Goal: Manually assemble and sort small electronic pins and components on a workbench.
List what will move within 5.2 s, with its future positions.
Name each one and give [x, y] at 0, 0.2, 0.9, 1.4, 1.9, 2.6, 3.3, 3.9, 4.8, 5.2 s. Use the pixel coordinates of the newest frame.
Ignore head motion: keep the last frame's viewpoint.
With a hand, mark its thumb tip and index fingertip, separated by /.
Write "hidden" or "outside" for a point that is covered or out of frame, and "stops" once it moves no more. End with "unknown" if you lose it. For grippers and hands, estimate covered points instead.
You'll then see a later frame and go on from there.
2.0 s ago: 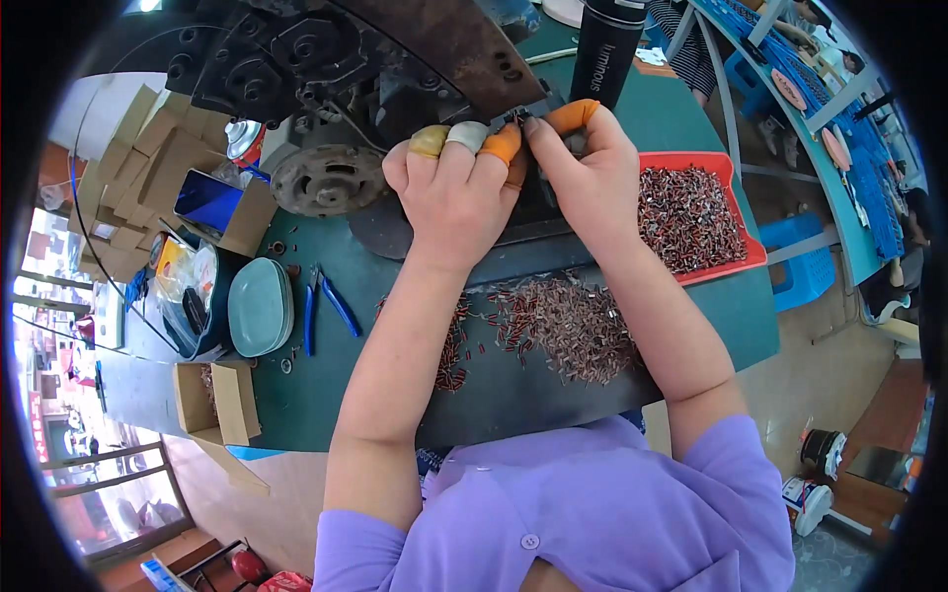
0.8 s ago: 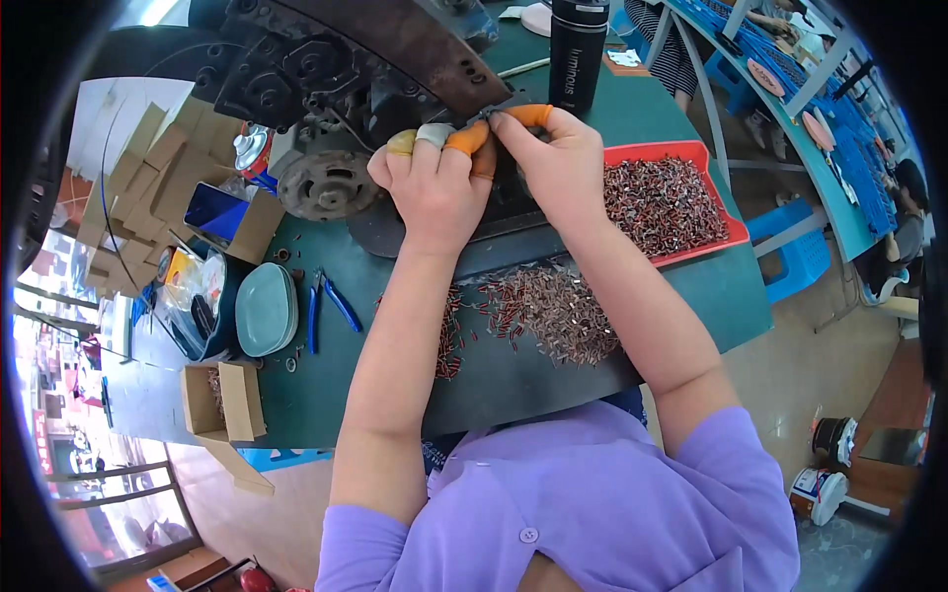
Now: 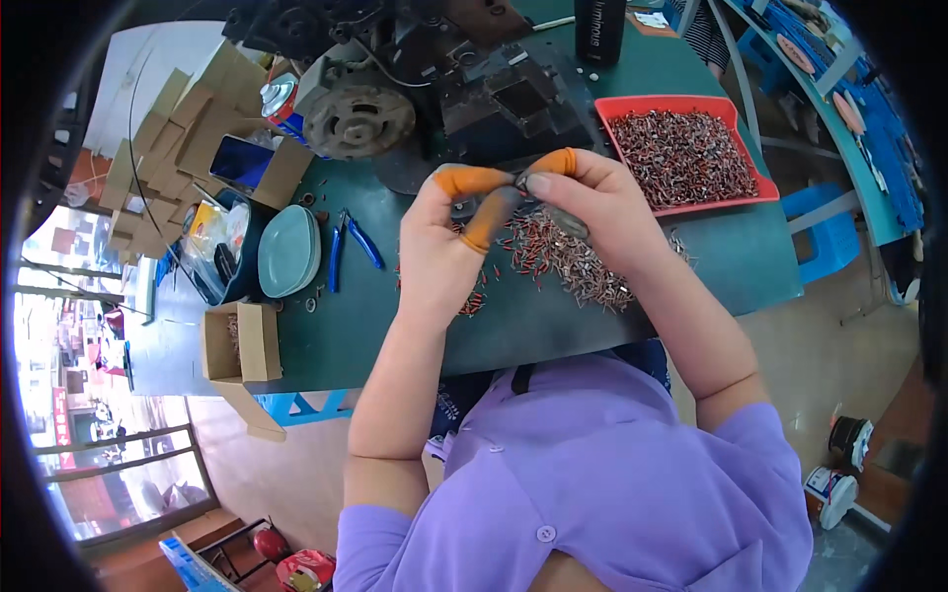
red component with metal terminal: [520, 181] [516, 194] [521, 210] [516, 239] [517, 236] hidden hidden hidden hidden hidden
left hand: [511, 197]/[499, 179] [507, 210]/[497, 194] [506, 232]/[494, 217] [500, 239]/[492, 229] [499, 247]/[499, 232] [484, 267]/[483, 245] [486, 275]/[488, 258] [502, 273]/[493, 259] [461, 322]/[454, 302] [480, 321]/[476, 301]
right hand: [531, 181]/[520, 170] [528, 211]/[522, 192] [532, 227]/[532, 215] [533, 246]/[539, 230] [535, 245]/[535, 233] [670, 173]/[678, 171] [570, 273]/[570, 256] [548, 273]/[549, 258] [529, 324]/[525, 302] [568, 381]/[552, 356]

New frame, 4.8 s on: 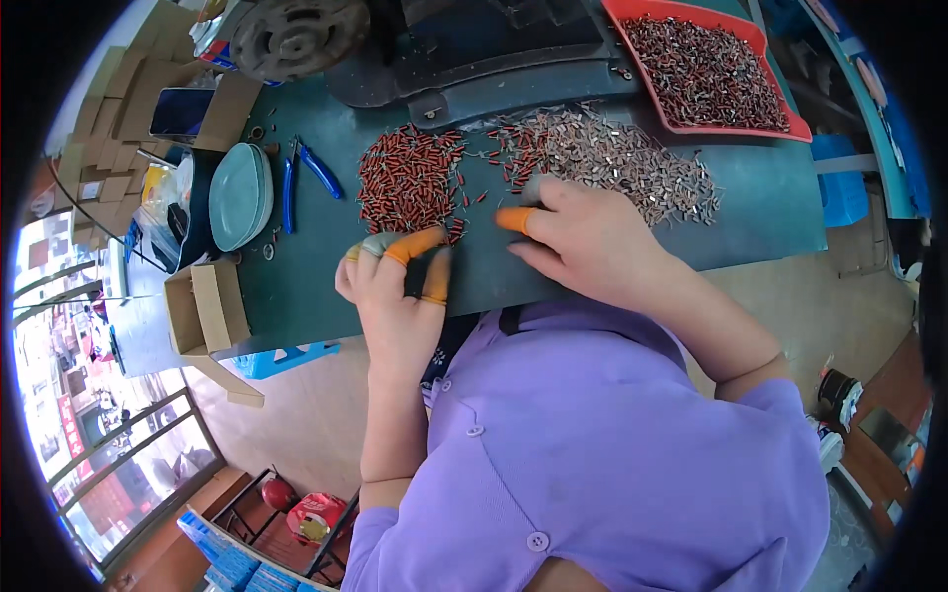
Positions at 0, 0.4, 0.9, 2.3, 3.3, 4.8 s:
small red wire-lead component: hidden hidden hidden [538, 172] [474, 208] outside
left hand: [441, 256]/[432, 234] [464, 254]/[459, 232] [478, 245]/[474, 219] [523, 202]/[506, 175] [468, 226]/[455, 210] outside
right hand: [524, 258]/[518, 230] [570, 323]/[551, 295] [566, 254]/[563, 235] [554, 159]/[534, 169] [574, 255]/[565, 238] outside

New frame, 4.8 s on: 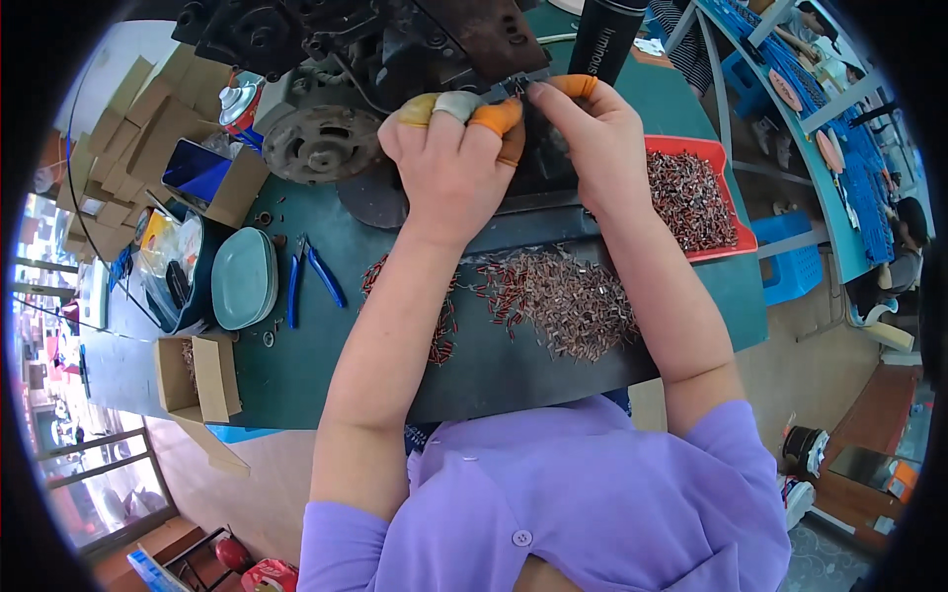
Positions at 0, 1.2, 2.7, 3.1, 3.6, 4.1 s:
small red wire-lead component: [517, 95] [518, 95] [498, 295] hidden hidden hidden
small silver metal terminal: hidden hidden hidden [546, 278] [536, 288] [515, 273]
left hand: [509, 120]/[496, 119] [507, 114]/[493, 116] [480, 307]/[480, 289] [467, 322]/[472, 306] [483, 330]/[482, 319] [512, 306]/[504, 292]
right hand: [529, 85]/[536, 81] [523, 95]/[531, 88] [505, 301]/[504, 295] [551, 285]/[554, 275] [549, 294]/[553, 283] [524, 276]/[522, 268]

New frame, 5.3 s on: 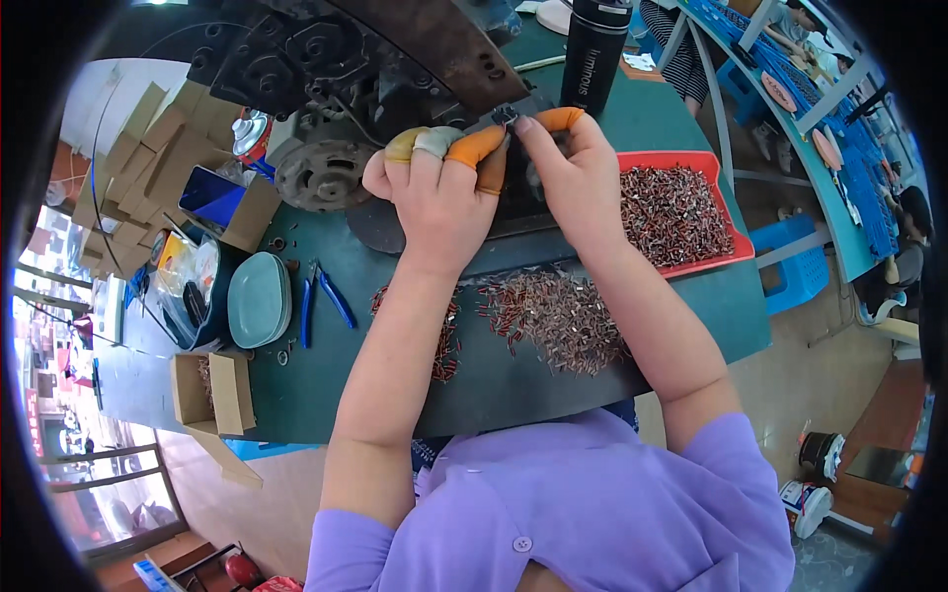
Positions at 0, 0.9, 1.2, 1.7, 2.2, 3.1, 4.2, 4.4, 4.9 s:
small red wire-lead component: hidden hidden hidden hidden hidden [517, 339] [496, 315] [521, 301] [506, 280]
left hand: [498, 149]/[486, 142] [497, 148]/[486, 153] [502, 142]/[487, 144] [483, 156]/[481, 145] [470, 320]/[473, 306] [506, 352]/[500, 336] [494, 332]/[478, 311] [519, 319]/[500, 297] [500, 298]/[491, 279]
right hand: [517, 122]/[526, 128] [518, 115]/[523, 116] [516, 122]/[525, 120] [550, 113]/[552, 112] [621, 244]/[621, 229] [540, 343]/[539, 340] [538, 312]/[532, 309] [536, 288]/[528, 285] [532, 292]/[518, 292]

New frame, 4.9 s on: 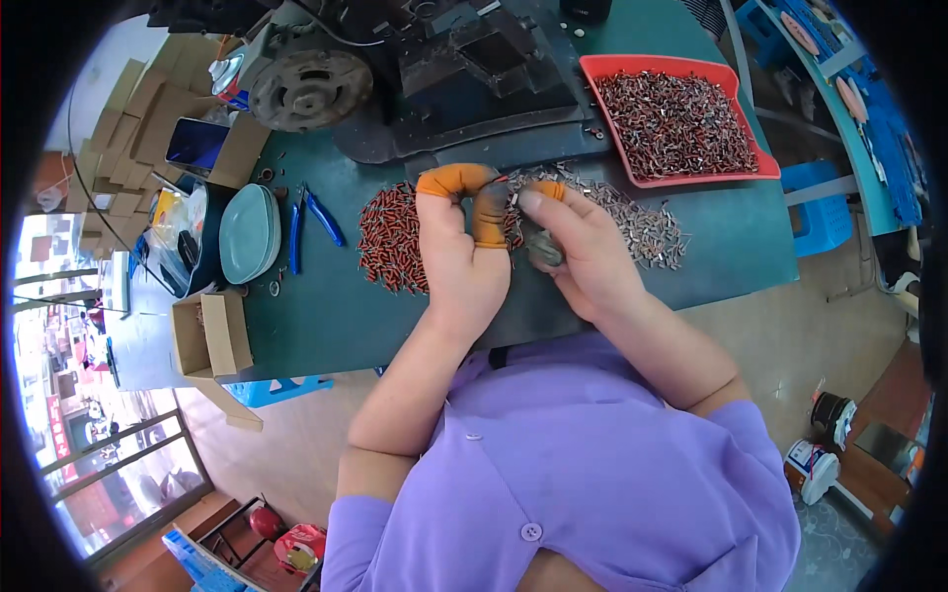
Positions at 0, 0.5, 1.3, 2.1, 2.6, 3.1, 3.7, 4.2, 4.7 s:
small red wire-lead component: [501, 179] [506, 185] [457, 70] [493, 18] [494, 16] [493, 14] hidden hidden hidden
small silver metal terminal: [517, 197] [528, 202] [535, 89] [503, 14] [504, 14] [496, 8] hidden hidden hidden
left hand: [495, 200]/[483, 177] [484, 193]/[477, 171] [450, 87]/[433, 73] [485, 42]/[467, 44] [489, 39]/[471, 40] [487, 41]/[465, 42] [461, 208]/[465, 188] [458, 218]/[458, 203] [473, 217]/[468, 206]
right hand: [531, 191]/[516, 193] [527, 201]/[525, 193] [549, 99]/[546, 95] [510, 6]/[514, 14] [509, 6]/[509, 12] [498, 16]/[507, 11] [651, 126]/[655, 115] [595, 197]/[600, 182] [586, 212]/[590, 196]

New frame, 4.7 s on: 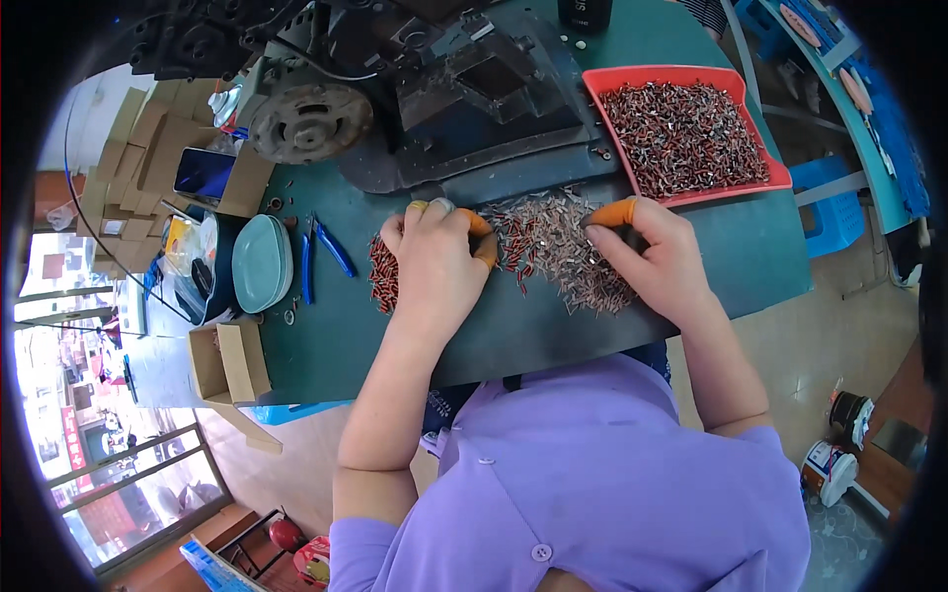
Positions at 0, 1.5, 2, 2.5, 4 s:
small red wire-lead component: hidden [513, 273] [486, 282] [492, 293] [504, 131]
left hand: [482, 243]/[477, 232] [515, 287]/[491, 266] [482, 296]/[466, 281] [484, 306]/[471, 289] [489, 149]/[479, 134]
right hand: [594, 237]/[599, 220] [559, 283]/[564, 267] [572, 308]/[570, 296] [564, 297]/[561, 281] [555, 105]/[562, 97]

